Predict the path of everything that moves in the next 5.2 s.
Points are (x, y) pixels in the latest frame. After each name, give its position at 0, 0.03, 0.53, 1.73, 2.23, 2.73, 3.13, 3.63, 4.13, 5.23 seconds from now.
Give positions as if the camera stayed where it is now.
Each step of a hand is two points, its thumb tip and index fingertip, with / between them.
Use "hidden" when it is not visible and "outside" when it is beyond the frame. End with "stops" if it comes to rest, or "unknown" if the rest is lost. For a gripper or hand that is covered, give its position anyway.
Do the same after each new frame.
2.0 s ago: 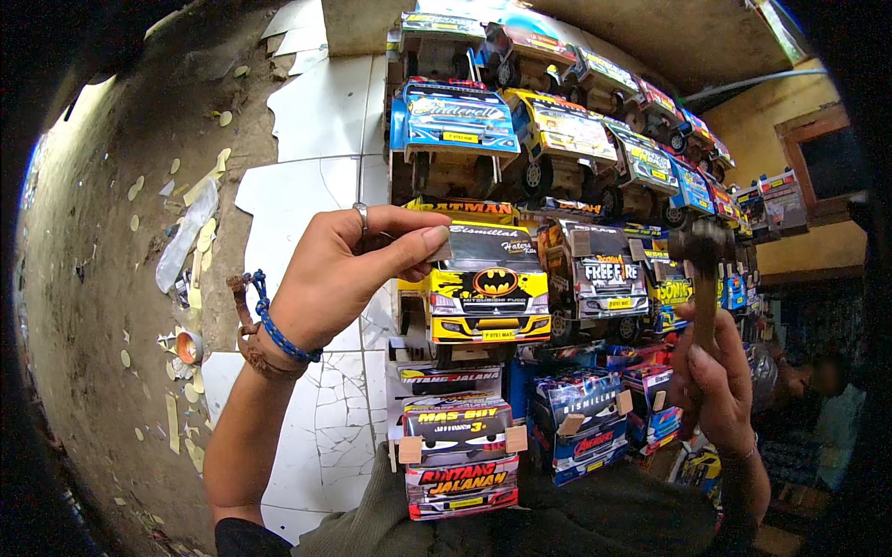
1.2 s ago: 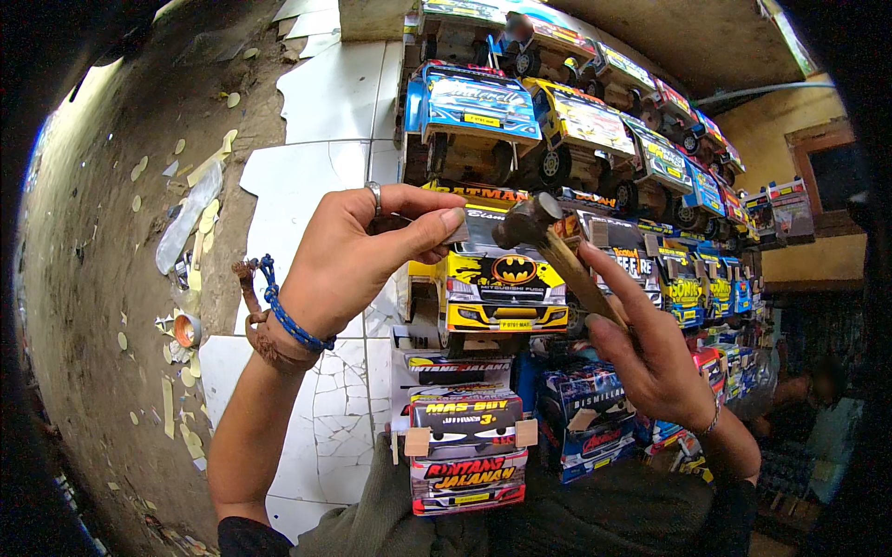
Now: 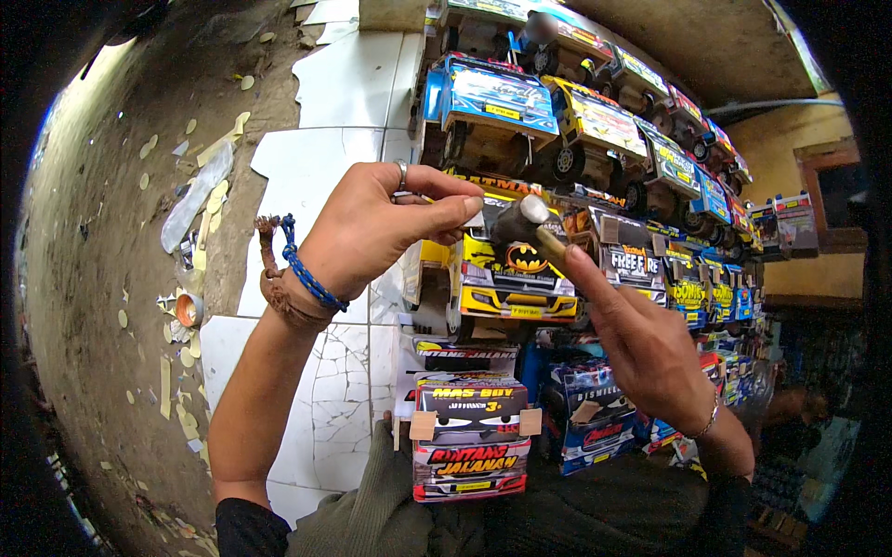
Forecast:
wooden-handled hammer: (560, 256) (561, 253) (561, 258) (793, 447) (672, 496) (633, 473) (664, 489) (778, 467) (823, 454) (798, 431)
small square toy truck mirror: hidden hidden hidden hidden hidden hidden hidden (783, 444) (842, 399) (616, 200)
left hand: (476, 205)/(474, 202) (476, 204)/(474, 202) (475, 205)/(475, 199) (400, 167)/(408, 147) (659, 312)/(656, 280) (596, 471)/(624, 454) (630, 478)/(643, 465) (782, 463)/(775, 451) unknown
right hand: (608, 309)/(599, 237) (606, 310)/(593, 238) (607, 308)/(587, 241) (814, 422)/(823, 398) (668, 475)/(670, 479) (618, 451)/(618, 449) (647, 468)/(654, 460) (764, 461)/(778, 464) (826, 425)/(841, 415) (843, 392)/(846, 358)

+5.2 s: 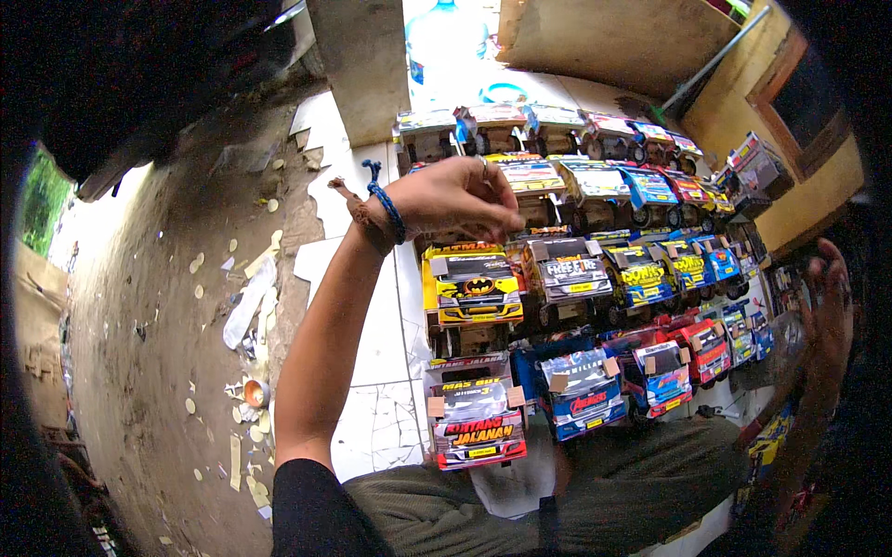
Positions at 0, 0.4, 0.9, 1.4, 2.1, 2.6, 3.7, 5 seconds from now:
wooden-handled hammer: (804, 341) (786, 364) (705, 329) (596, 279) (548, 284) (551, 282) (544, 288) (720, 490)
small square toy truck mirror: (519, 230) (516, 267) (517, 266) (516, 268) hidden hidden hidden hidden
left hand: (521, 223)/(515, 212) (513, 261)/(511, 256) (517, 265)/(519, 262) (514, 266)/(518, 262) (514, 262)/(516, 262) (514, 265)/(516, 262) (515, 261)/(516, 262) (463, 237)/(462, 237)
right hand: (831, 276)/(824, 246) (777, 386)/(777, 355) (707, 371)/(698, 340) (614, 326)/(607, 305) (583, 331)/(569, 273) (588, 331)/(573, 277) (583, 332)/(567, 282) (706, 452)/(713, 448)

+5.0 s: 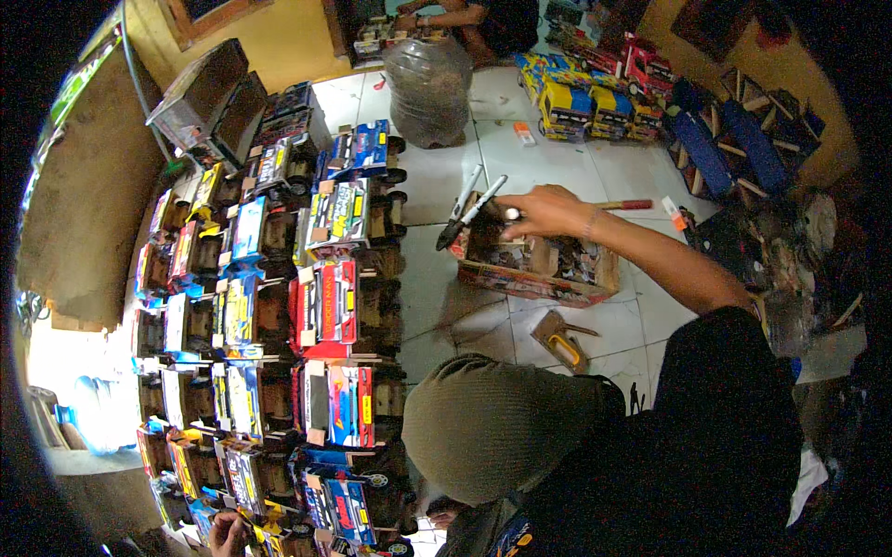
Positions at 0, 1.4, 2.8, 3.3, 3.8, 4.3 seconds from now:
wooden-handled hammer: (574, 212) (409, 209) (230, 453) (356, 199) (321, 214) (195, 422)
small square toy truck mirror: hidden (359, 246) (169, 489) (131, 525) (181, 497) (188, 488)
left hand: (237, 522)/(239, 517) (202, 505)/(188, 490) (194, 556)/(179, 530) (148, 544)/(135, 521) (178, 504)/(179, 497) (185, 495)/(184, 480)
right hand: (510, 235)/(511, 214) (389, 270)/(368, 231) (173, 449)/(171, 422) (173, 94)/(182, 92) (348, 234)/(347, 230) (226, 454)/(228, 434)

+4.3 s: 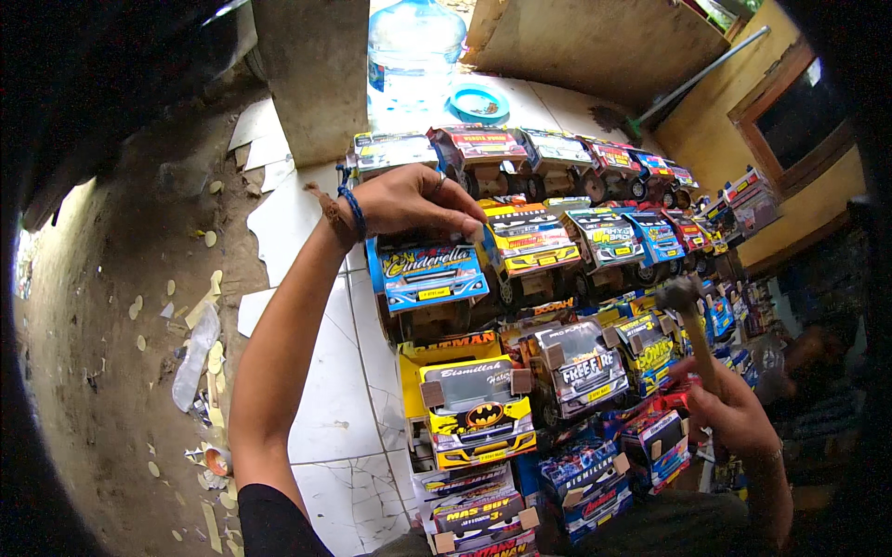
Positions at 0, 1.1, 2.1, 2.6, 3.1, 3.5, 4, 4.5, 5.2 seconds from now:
wooden-handled hammer: (701, 348) (504, 237) (511, 229) (516, 230) (542, 215) (837, 384) (709, 533) (649, 555) (660, 543)
left hand: (474, 228)/(479, 220) (449, 219)/(461, 208) (456, 219)/(465, 213) (458, 222)/(465, 214) (460, 220)/(466, 214) (441, 204)/(431, 210) (404, 169)/(402, 162) (637, 540)/(668, 493) (646, 532)/(669, 481)
right hand: (691, 395)/(676, 375) (547, 294)/(524, 235) (548, 291)/(526, 233) (550, 292)/(528, 237) (585, 278)/(579, 210) (833, 387)/(832, 363) (713, 497)/(712, 503) (642, 537)/(642, 538) (636, 539)/(644, 533)

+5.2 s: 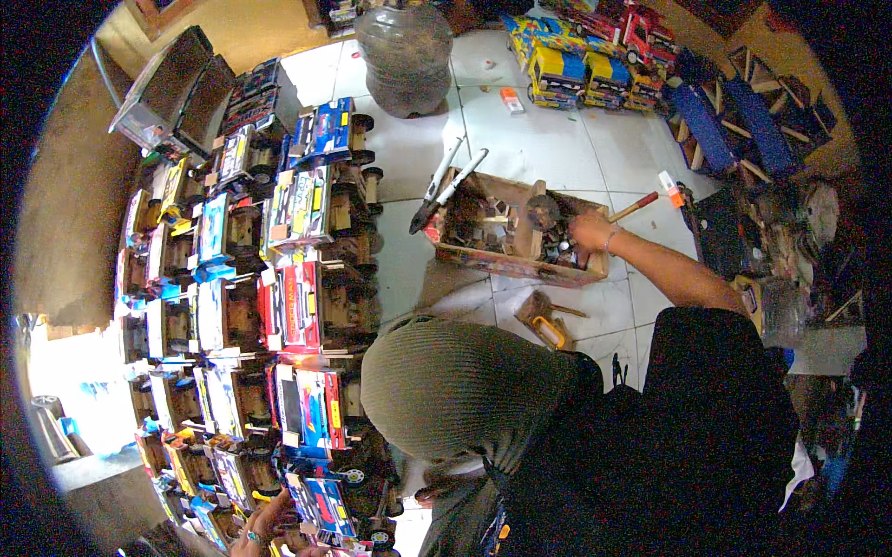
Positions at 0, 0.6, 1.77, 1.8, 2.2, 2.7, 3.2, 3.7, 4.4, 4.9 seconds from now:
wooden-handled hammer: (606, 220) (608, 220) (437, 286) (418, 309) (316, 373) (454, 311) (429, 313) (422, 297) (400, 239) (300, 301)
small square toy truck mirror: hidden hidden (378, 353) (358, 380) (270, 415) (268, 425) (258, 445) (219, 439) (208, 552) (195, 523)
left hand: (313, 550)/(287, 498) (309, 550)/(284, 502) (308, 523)/(276, 484) (318, 512)/(281, 470) (304, 453)/(278, 424) (266, 428)/(258, 409) (256, 447)/(246, 434) (216, 445)/(213, 427) (199, 556)/(203, 550) (196, 529)/(190, 518)
right hand: (581, 255)/(580, 239) (582, 261)/(582, 239) (410, 339)/(410, 320) (390, 373)/(387, 353) (305, 434)/(298, 423) (421, 322)/(428, 323) (409, 323)/(407, 318) (446, 329)/(436, 326) (322, 172)/(293, 200) (376, 158)/(378, 131)

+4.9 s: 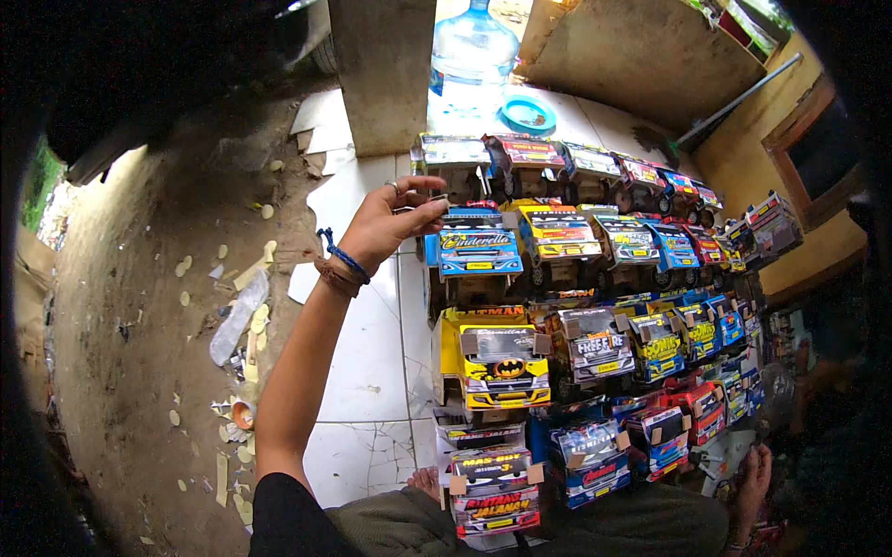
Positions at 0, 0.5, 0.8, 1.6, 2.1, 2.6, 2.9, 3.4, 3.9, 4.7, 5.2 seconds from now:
wooden-handled hammer: (745, 447) (755, 410) (658, 301) (510, 224) (503, 218) (501, 220) (500, 222) (491, 222) (766, 382) (718, 469) (702, 491)
small square toy truck mirror: (440, 201) (446, 217) (447, 217) (447, 216) (449, 219) (449, 221) (448, 220) (447, 219) hidden hidden hidden
left hand: (436, 201)/(440, 190) (445, 208)/(442, 212) (443, 207)/(442, 211) (445, 210)/(442, 213) (445, 209)/(443, 211) (446, 211)/(441, 213) (446, 210)/(441, 213) (443, 210)/(440, 213) (389, 217)/(411, 191) (362, 193)/(360, 169) (632, 165)/(625, 127)
right hand: (761, 450)/(763, 440) (750, 419)/(750, 398) (659, 307)/(649, 279) (528, 257)/(510, 206) (525, 265)/(498, 210) (528, 268)/(498, 212) (523, 276)/(494, 219) (514, 270)/(483, 218) (763, 348)/(761, 328) (584, 448)/(594, 442) (684, 476)/(689, 473)

